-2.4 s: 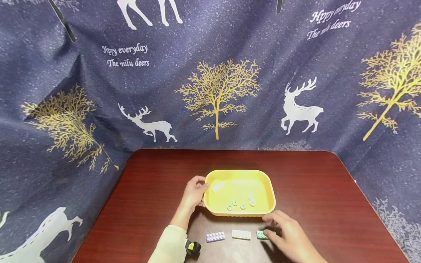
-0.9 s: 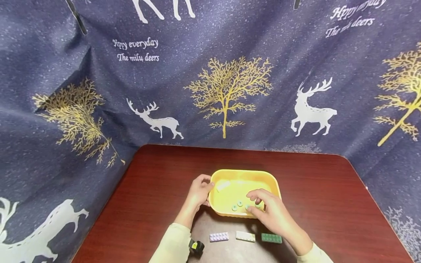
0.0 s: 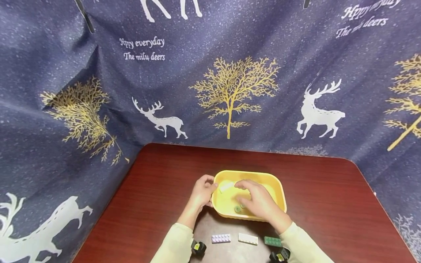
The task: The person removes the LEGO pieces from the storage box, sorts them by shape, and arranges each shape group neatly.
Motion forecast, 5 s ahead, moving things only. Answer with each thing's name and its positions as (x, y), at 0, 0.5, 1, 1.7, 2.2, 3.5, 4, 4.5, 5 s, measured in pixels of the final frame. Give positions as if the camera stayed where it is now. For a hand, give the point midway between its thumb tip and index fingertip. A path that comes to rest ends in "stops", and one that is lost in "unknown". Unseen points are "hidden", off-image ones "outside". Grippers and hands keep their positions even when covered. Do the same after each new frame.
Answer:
pale yellow rectangular LEGO brick: (227, 187) (227, 187) (227, 187) (226, 188) (228, 192) (233, 192) (238, 193) (249, 192) (258, 196)
right hand: (235, 193) (228, 189) (226, 186) (221, 188) (225, 193) (230, 193) (235, 194) (245, 193) (253, 198)

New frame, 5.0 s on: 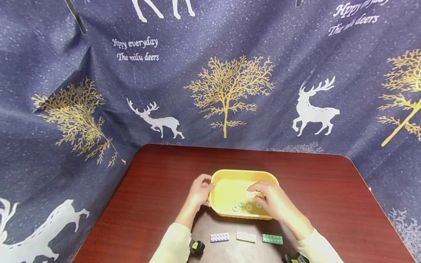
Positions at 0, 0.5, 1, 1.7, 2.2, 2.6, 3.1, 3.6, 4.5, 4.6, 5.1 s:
pale yellow rectangular LEGO brick: (255, 194) (266, 199) (278, 203) (290, 215) (297, 221) (299, 227) (298, 231) (301, 236) stops
right hand: (250, 196) (261, 200) (273, 204) (285, 215) (292, 223) (294, 229) (292, 235) stops

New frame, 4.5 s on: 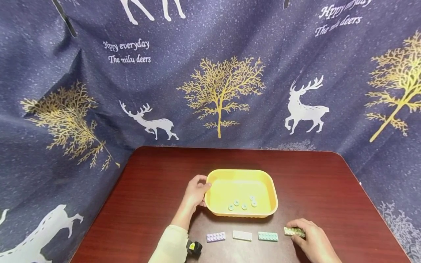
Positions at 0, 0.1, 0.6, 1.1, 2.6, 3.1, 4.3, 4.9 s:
right hand: (289, 234) (289, 234) (288, 232) (290, 222) (257, 198) (248, 197) (249, 201) (249, 196)

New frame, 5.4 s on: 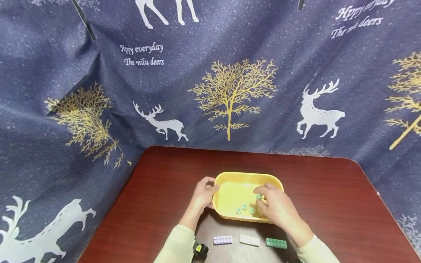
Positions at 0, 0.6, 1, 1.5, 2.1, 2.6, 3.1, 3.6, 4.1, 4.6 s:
round mint green LEGO piece: (259, 197) (254, 202) (249, 213) (244, 224) (235, 242) (229, 254) (226, 260) stops
right hand: (255, 198) (250, 205) (247, 217) (239, 230) (229, 249) (226, 260) outside outside outside (224, 249)

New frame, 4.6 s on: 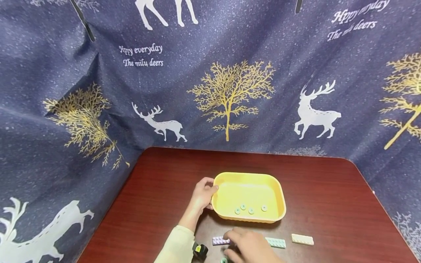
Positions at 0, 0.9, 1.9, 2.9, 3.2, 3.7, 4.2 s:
round mint green LEGO piece: (243, 207) (243, 207) (243, 207) (243, 205) (244, 203) (243, 200) (245, 199)
right hand: (224, 248) (240, 206) (241, 203) (244, 208) (245, 207) (245, 204) (245, 202)

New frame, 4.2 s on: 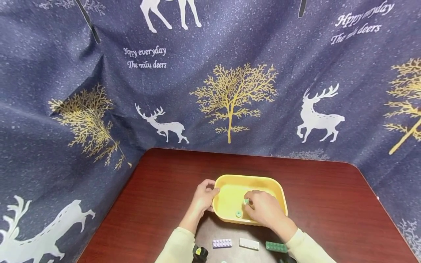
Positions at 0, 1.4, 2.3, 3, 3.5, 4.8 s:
round mint green LEGO piece: (246, 202) (251, 220) (242, 251) (240, 262) (239, 262) hidden
right hand: (246, 204) (250, 224) (241, 257) outside outside (249, 218)

